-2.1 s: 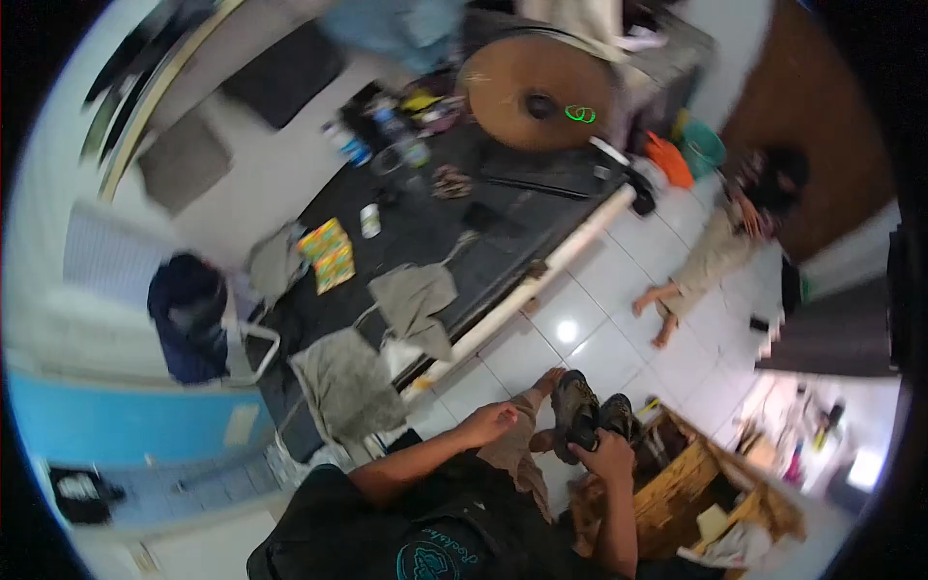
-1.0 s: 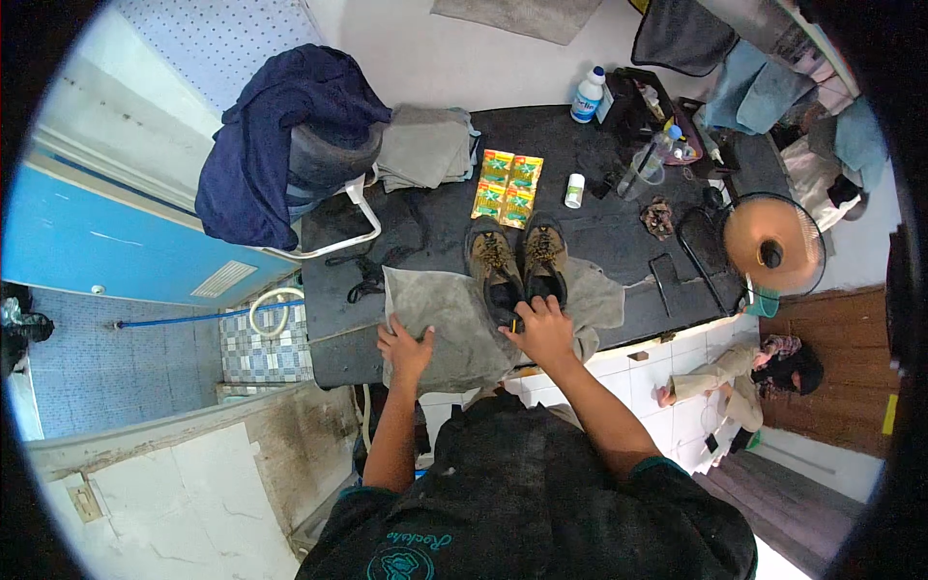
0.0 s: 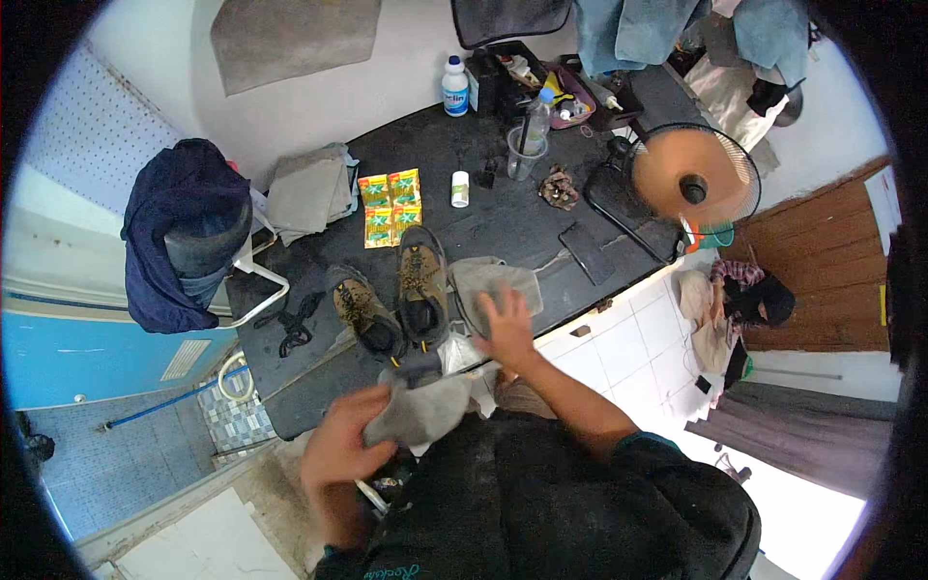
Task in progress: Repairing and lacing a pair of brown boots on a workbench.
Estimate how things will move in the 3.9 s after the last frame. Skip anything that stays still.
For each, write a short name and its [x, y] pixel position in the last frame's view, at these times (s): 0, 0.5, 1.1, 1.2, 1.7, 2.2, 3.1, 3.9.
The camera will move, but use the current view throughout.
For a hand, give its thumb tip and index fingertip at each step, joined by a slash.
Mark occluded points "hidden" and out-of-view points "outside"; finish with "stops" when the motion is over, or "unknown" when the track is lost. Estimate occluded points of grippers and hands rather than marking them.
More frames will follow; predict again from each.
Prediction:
brown hiking boot: [422, 286] [422, 286] [434, 312] [435, 313] [439, 310] stops
large grey cloth: [428, 409] [523, 275] stops
dark speckled bootlace: [419, 270] [419, 270] [428, 309] [430, 312] [441, 312] [450, 306] [450, 310] [450, 316]
left hand: [390, 443]/[398, 412] [494, 295]/[475, 274] [478, 373]/[461, 355] [473, 380]/[463, 361] [446, 337]/[433, 325] [448, 327]/[442, 324] [443, 322]/[434, 314] [444, 324]/[441, 319]
right hand: [483, 332]/[485, 299] [544, 302]/[551, 282] [446, 335]/[437, 315] [444, 341]/[438, 321] [444, 321]/[441, 314] [461, 299]/[463, 297] [457, 320]/[460, 313] [455, 332]/[457, 320]

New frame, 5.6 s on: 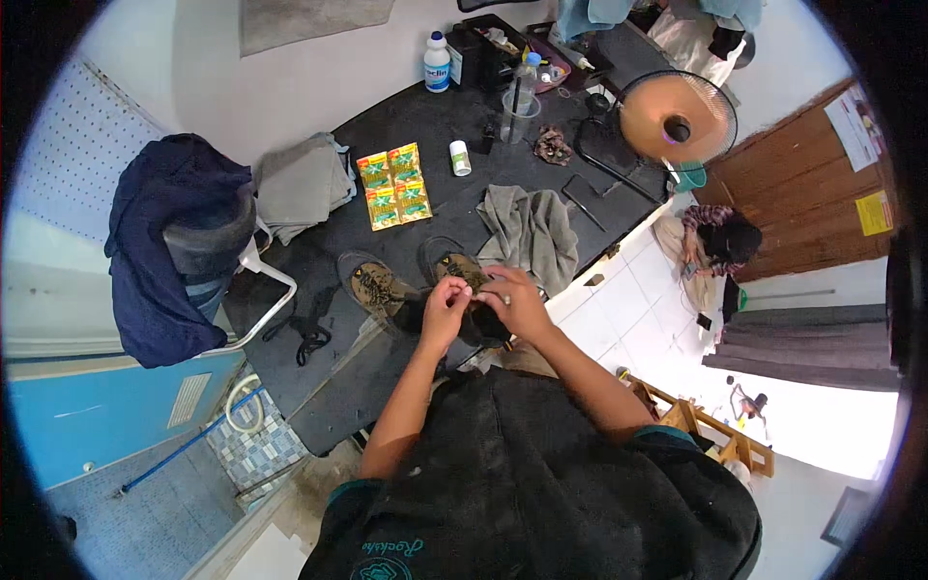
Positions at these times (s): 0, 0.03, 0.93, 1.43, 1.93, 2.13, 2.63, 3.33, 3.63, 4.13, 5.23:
brown hiking boot: [463, 284] [462, 284] [462, 287] [461, 289] [459, 288] [456, 289] [460, 290] [465, 291] [469, 292] [448, 286] [465, 317]
dark speckled bootlace: [470, 291] [470, 291] [473, 302] [463, 295] [459, 296] [452, 299] [396, 330] [493, 326] [518, 353] hidden [464, 289]
left hand: [468, 292]/[465, 289] [467, 292]/[465, 290] [467, 303]/[464, 296] [454, 307]/[453, 303] [447, 308]/[445, 309] [431, 311]/[430, 311] [301, 380]/[298, 376] [468, 337]/[475, 309] [471, 338]/[467, 336] [409, 434]/[399, 422] [454, 350]/[452, 334]
right hand: [482, 296]/[487, 287] [484, 295]/[488, 286] [490, 325]/[494, 327] [487, 313]/[494, 307] [478, 300]/[476, 294] [478, 296]/[477, 292] [481, 292]/[482, 290] [517, 364]/[528, 363] [561, 417]/[563, 409] [460, 309]/[465, 300] [455, 269]/[457, 280]

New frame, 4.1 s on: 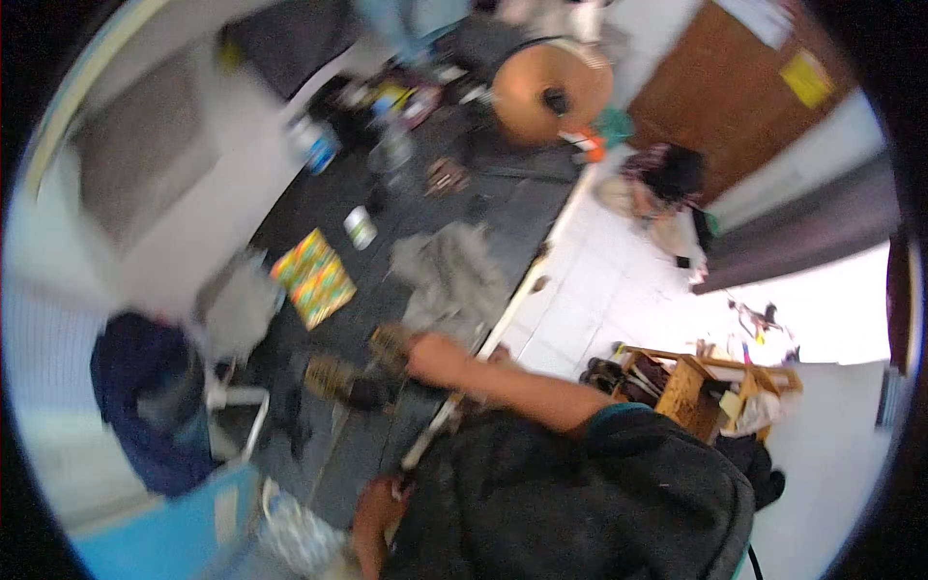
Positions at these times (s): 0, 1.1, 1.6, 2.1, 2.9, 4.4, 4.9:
brown hiking boot: [397, 349] [418, 374] [393, 373] [402, 359] [400, 357] [408, 345] [392, 353]
dark speckled bootlace: hidden [404, 352] [413, 353] [396, 363] [385, 367] [409, 342] hidden
left hand: [410, 491]/[399, 483] [420, 408]/[414, 394] [372, 383]/[367, 384] [390, 378]/[381, 379] [371, 395]/[363, 387] [507, 343]/[499, 333] [376, 350]/[368, 355]
right hand: [415, 367]/[417, 356] [388, 339]/[396, 346] [484, 344]/[480, 340] [426, 370]/[429, 363] [437, 365]/[446, 360] [417, 366]/[408, 354] [393, 367]/[398, 357]

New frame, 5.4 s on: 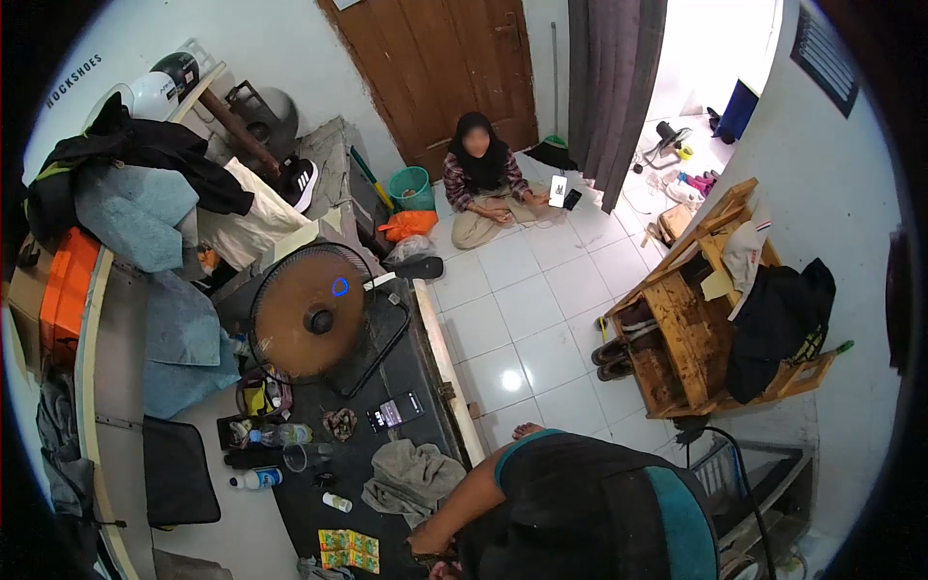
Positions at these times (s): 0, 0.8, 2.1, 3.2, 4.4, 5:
brown hiking boot: [429, 555] [437, 564] [439, 542] [449, 561] [428, 549] [427, 544]
dark speckled bootlace: hidden [421, 565] [434, 532] hidden [416, 545] [426, 525]
left hand: [403, 561]/[404, 561] outside/[431, 578] [431, 575]/[433, 569] [408, 552]/[401, 557] [395, 544]/[386, 547] [400, 546]/[393, 547]
right hand: [458, 531]/[455, 525] [430, 561]/[408, 553] [468, 495]/[454, 487] [426, 555]/[425, 551] [419, 541]/[417, 535] [428, 496]/[415, 489]

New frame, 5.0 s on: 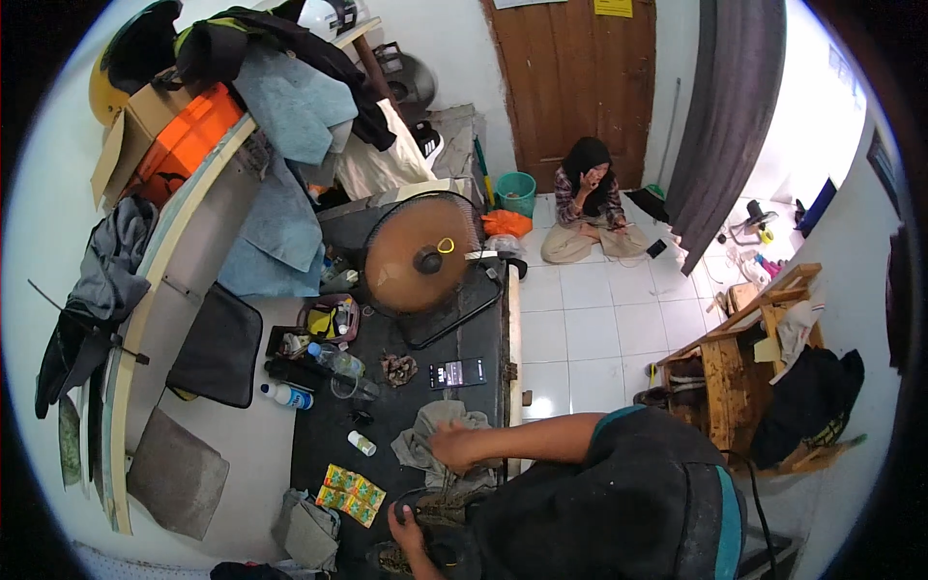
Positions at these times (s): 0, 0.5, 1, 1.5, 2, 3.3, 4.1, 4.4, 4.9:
brown hiking boot: [435, 507] [445, 506] [445, 506] [449, 507] [437, 512] [441, 512] [450, 515] [454, 505] [452, 506]
dark speckled bootlace: [444, 489] [455, 498] [443, 507] [440, 509] [433, 518] [425, 528] [438, 512] stops
left hand: [406, 501]/[394, 500] [444, 525]/[438, 525] [434, 526]/[436, 526] [432, 519]/[428, 521] [432, 538]/[426, 542] [409, 566]/[416, 572] [466, 564]/[460, 556] [432, 524]/[426, 518] [456, 514]/[439, 513]
right hand: [460, 461]/[450, 451] [498, 465]/[488, 456] [470, 491]/[465, 482] [468, 514]/[458, 509] [475, 507]/[451, 499] [475, 508]/[449, 494] [463, 516]/[459, 507] [459, 494]/[458, 490] [445, 501]/[442, 495]

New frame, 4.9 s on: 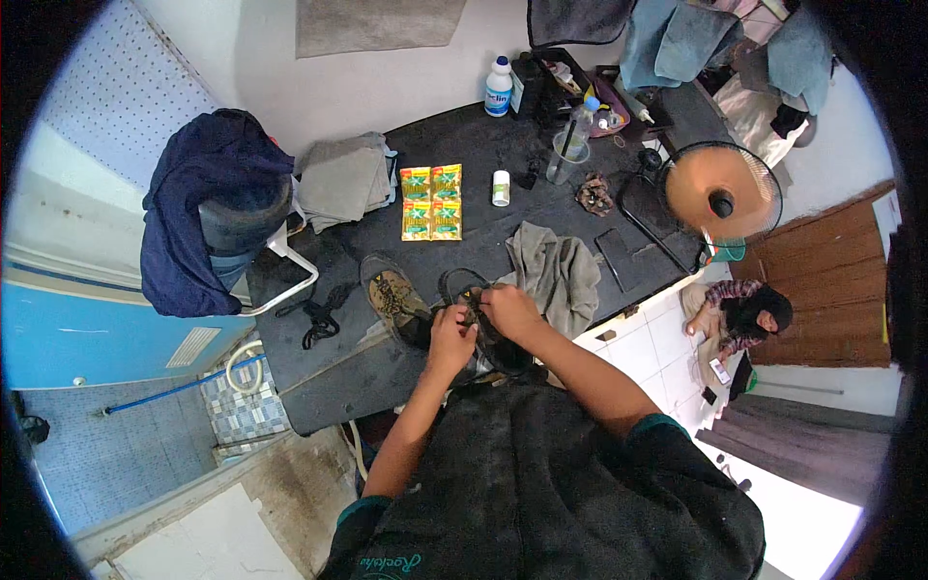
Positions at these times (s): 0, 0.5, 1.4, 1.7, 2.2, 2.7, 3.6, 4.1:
brown hiking boot: [478, 316] [474, 331] [476, 321] [470, 341] [493, 341] [487, 346] [485, 342] [475, 336]
dark speckled bootlace: [473, 303] [480, 307] [495, 316] [486, 335] [502, 338] [514, 333] [540, 333] [471, 309]
left hand: [475, 326]/[465, 308] [461, 283]/[451, 262] [495, 283]/[489, 269] [494, 304]/[488, 288] [517, 307]/[518, 292] [508, 309]/[498, 296] [506, 304]/[499, 292] [476, 265]/[473, 263]
right hand: [486, 308]/[489, 301] [469, 316]/[468, 301] [496, 324]/[503, 322] [496, 334]/[496, 333] [520, 343]/[518, 334] [558, 314]/[558, 322] [614, 324]/[617, 325] [488, 334]/[480, 317]

